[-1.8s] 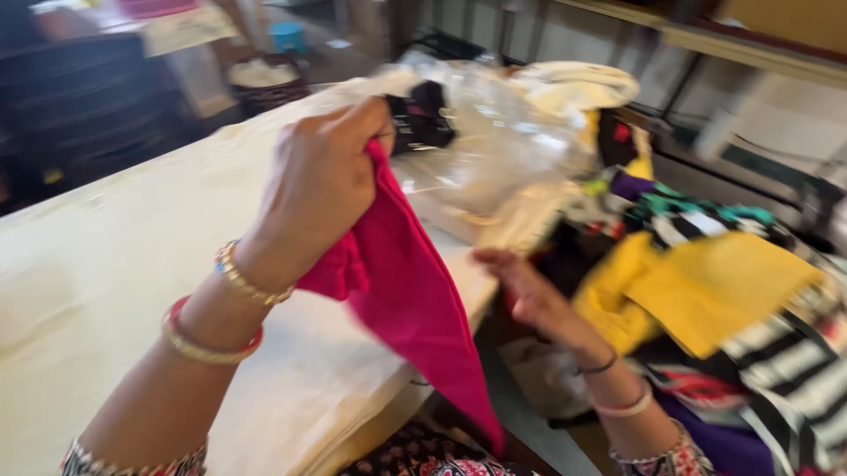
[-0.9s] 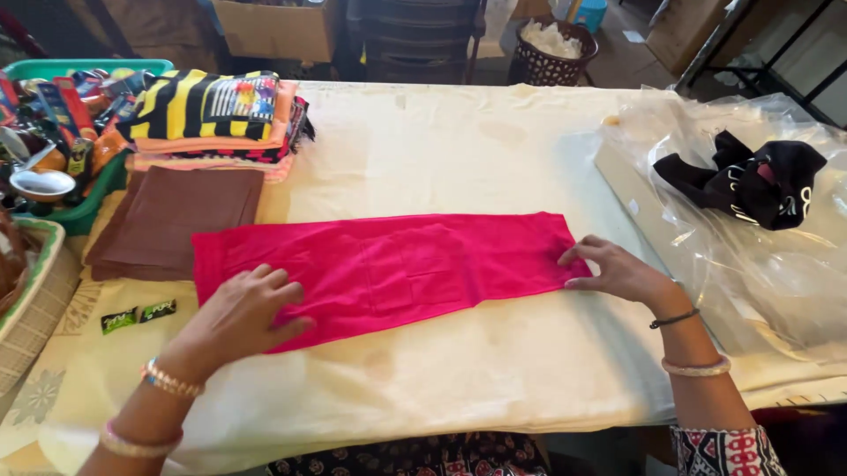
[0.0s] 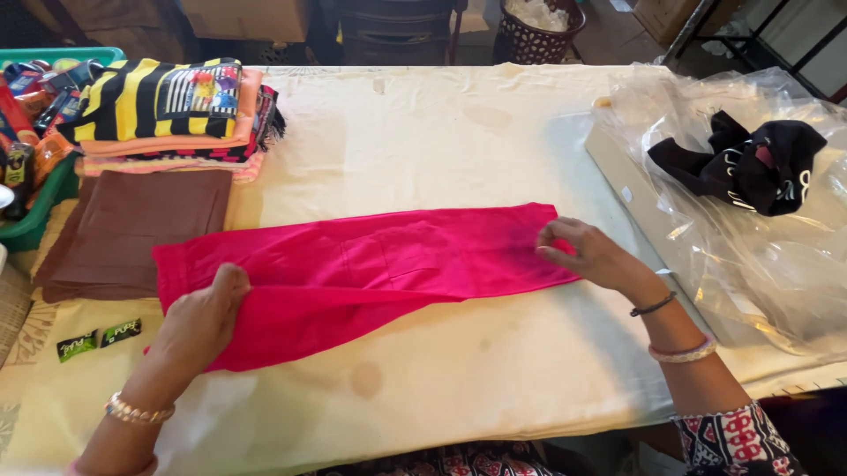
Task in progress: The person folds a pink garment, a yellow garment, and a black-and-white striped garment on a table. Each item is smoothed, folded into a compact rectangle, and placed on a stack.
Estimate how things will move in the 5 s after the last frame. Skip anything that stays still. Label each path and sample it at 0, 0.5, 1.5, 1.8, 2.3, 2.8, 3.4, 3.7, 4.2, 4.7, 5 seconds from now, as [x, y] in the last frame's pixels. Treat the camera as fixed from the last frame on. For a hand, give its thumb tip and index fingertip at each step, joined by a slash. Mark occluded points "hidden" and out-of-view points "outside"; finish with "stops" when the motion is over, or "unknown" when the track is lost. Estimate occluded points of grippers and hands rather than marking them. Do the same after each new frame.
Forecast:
pink trousers: [368, 275] [366, 274] [366, 252] [361, 262] [381, 251] [374, 260] [380, 265] [382, 273] [376, 270] [383, 276] [383, 271]
left hand: [238, 296]/[237, 283] [246, 286]/[235, 262] [168, 264]/[189, 262] [243, 284]/[246, 274] [251, 339]/[246, 330] [256, 338]/[250, 329] [251, 350]/[236, 339] [252, 355]/[237, 345] [249, 360]/[233, 349] stops
right hand: [542, 254]/[545, 248] [449, 266]/[458, 263] [528, 154]/[511, 134] [442, 231]/[434, 220] [343, 327]/[329, 319] [341, 352]/[349, 348] [329, 357]/[319, 323] [329, 350]/[322, 347] [331, 359]/[328, 335] [352, 473]/[348, 471] [328, 385]/[330, 367]

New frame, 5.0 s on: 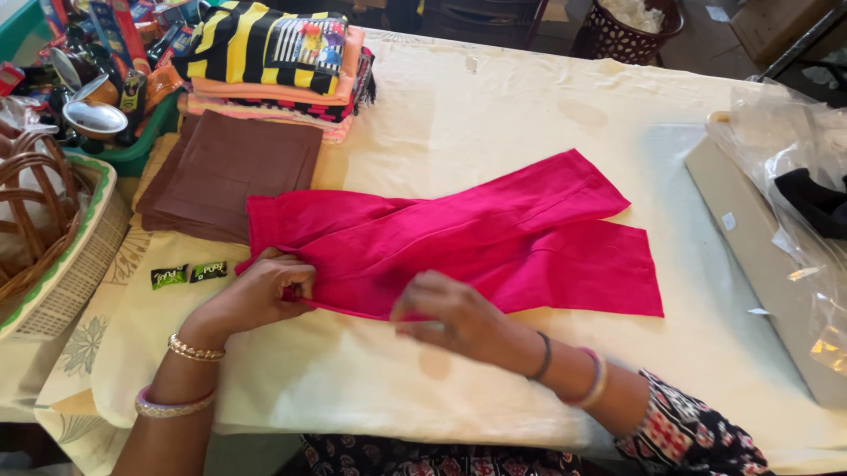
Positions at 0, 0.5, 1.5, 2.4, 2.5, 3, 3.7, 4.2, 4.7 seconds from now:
pink trousers: [453, 246] [454, 248] [452, 253] [425, 247] [425, 257] [437, 246] [435, 236] [437, 242] [429, 240]
left hand: [309, 312]/[296, 295] [310, 311]/[297, 294] [307, 315]/[298, 300] [343, 357]/[337, 335] [303, 335]/[304, 291] [235, 286]/[251, 266] [567, 294]/[587, 251] [572, 302]/[592, 261] [567, 348]/[594, 306]
right hand: [400, 345]/[402, 328] [398, 323]/[409, 340] [399, 381]/[393, 364] [432, 267]/[447, 292] [464, 288]/[483, 288] [663, 270]/[652, 265] [650, 227]/[654, 220] [648, 226]/[648, 226] [576, 256]/[580, 224]

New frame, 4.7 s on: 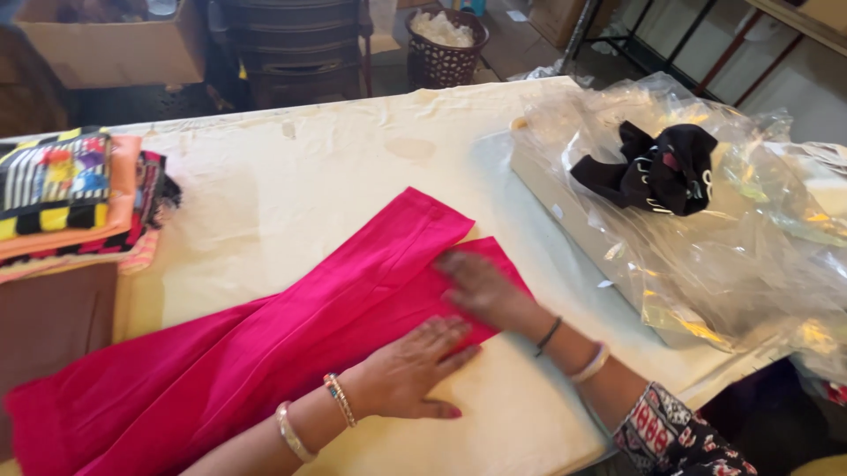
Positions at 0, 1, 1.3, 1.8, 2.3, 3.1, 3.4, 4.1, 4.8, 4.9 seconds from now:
pink trousers: [285, 350] [270, 354] [293, 353] [263, 351] [259, 359] [282, 356] [284, 360] [248, 365] stops
left hand: [461, 413]/[475, 352] [442, 246]/[438, 241] [482, 319]/[488, 307] [352, 214]/[346, 223] [362, 219]/[354, 226] [455, 260]/[455, 246] [475, 291]/[472, 287] [404, 233]/[393, 235] stops
right hand: [448, 300]/[441, 268] [488, 232]/[484, 224] [502, 219]/[496, 235] [499, 217]/[487, 210] [468, 254]/[468, 248] [500, 236]/[493, 231] [501, 227]/[494, 232] [510, 395]/[517, 387] [455, 383]/[429, 370] [509, 472]/outside

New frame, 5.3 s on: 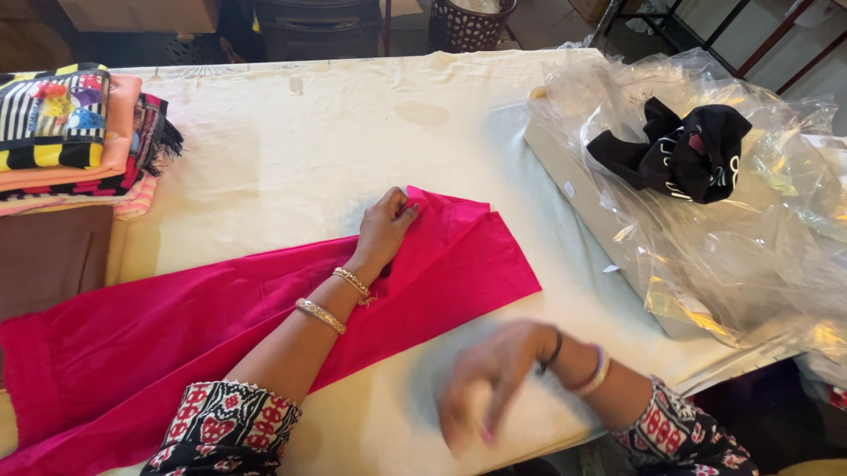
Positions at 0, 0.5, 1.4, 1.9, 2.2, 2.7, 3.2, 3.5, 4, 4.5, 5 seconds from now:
pink trousers: [251, 324] [250, 321] [294, 312] [305, 316] [315, 311] [364, 256] [371, 250] [373, 248] [379, 244] [368, 243] [364, 245]
left hand: [416, 205]/[402, 210] [416, 205]/[403, 209] [529, 364]/[531, 313] [301, 287]/[299, 256] [185, 325]/[154, 287] [213, 242]/[178, 209] [289, 285]/[288, 240] [259, 282]/[230, 240] [246, 228]/[219, 191] [399, 334]/[406, 283] [393, 341]/[400, 287]
right hand: [490, 442]/[463, 441] [509, 457]/[480, 468] [491, 232]/[499, 200] [484, 233]/[494, 202] [484, 236]/[499, 202] [569, 179]/[570, 175] [535, 203]/[530, 184] [518, 220]/[528, 190] [524, 215]/[535, 191] [532, 224]/[548, 192] [530, 204]/[540, 178]

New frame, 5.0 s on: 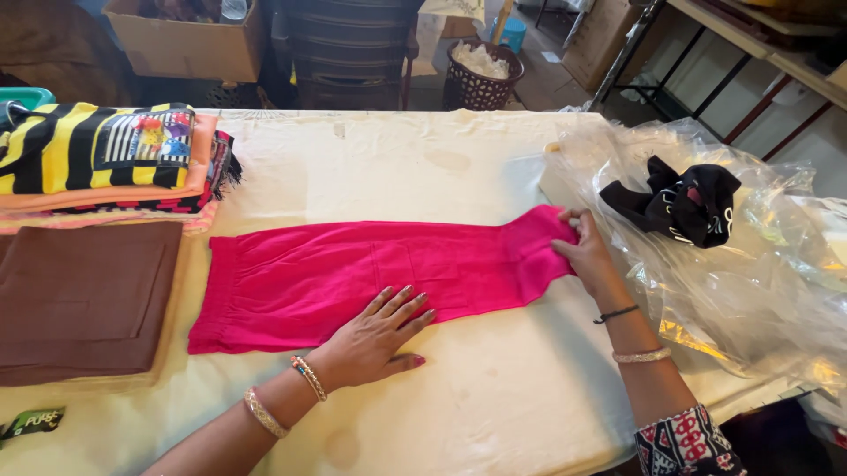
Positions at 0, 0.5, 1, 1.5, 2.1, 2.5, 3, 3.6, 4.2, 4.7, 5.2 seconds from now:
pink trousers: [397, 271] [338, 282] [360, 282] [356, 280] [342, 284] [358, 281] [371, 274] [362, 276] [385, 265] [324, 283] [323, 278]
left hand: [424, 360]/[432, 310] [346, 261]/[353, 235] [358, 293]/[360, 248] [353, 298]/[344, 250] [357, 299]/[333, 246] [361, 301]/[338, 252] [380, 300]/[362, 255] [261, 243]/[250, 221] [361, 266]/[364, 252] [265, 206]/[292, 216] [268, 258]/[278, 226]
right hand: [549, 243]/[559, 220] [405, 249]/[398, 212] [441, 242]/[434, 232] [411, 269]/[406, 244] [366, 292]/[359, 255] [413, 267]/[409, 241] [445, 259]/[454, 226] [453, 273]/[439, 245] [472, 222]/[462, 201] [333, 244]/[311, 221] [363, 234]/[354, 220]

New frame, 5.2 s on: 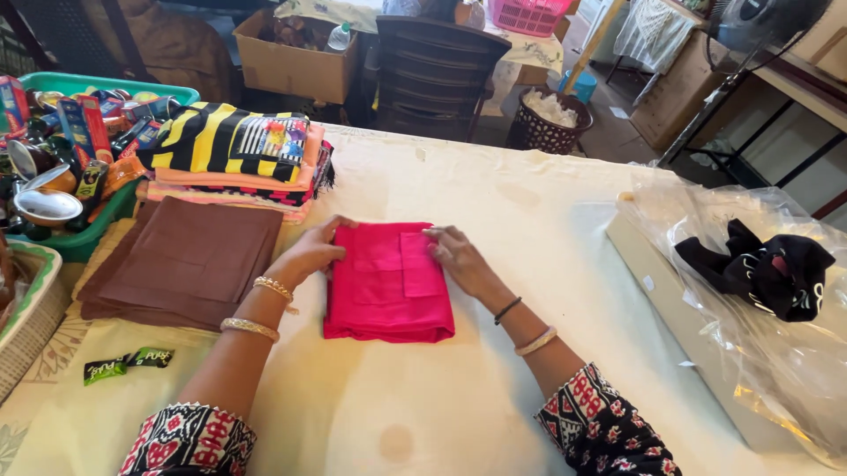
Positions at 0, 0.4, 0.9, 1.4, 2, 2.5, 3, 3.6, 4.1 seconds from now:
pink trousers: [389, 282] [390, 286] [387, 285] [396, 280] [446, 284] [439, 282] [463, 268] [453, 280] [438, 282]
left hand: [344, 256]/[356, 229] [347, 262]/[355, 239] [337, 266]/[353, 245] [378, 243]/[387, 214] [478, 232]/[474, 210] [444, 275]/[436, 238] [525, 225]/[534, 197] [510, 245]/[524, 207] [464, 276]/[470, 237]
right hand: [433, 247]/[425, 233] [439, 258]/[436, 234] [433, 248]/[428, 235] [459, 228]/[448, 231] [517, 242]/[514, 217] [512, 230]/[517, 214] [430, 324]/[426, 293] [500, 273]/[505, 241] [495, 268]/[498, 248]

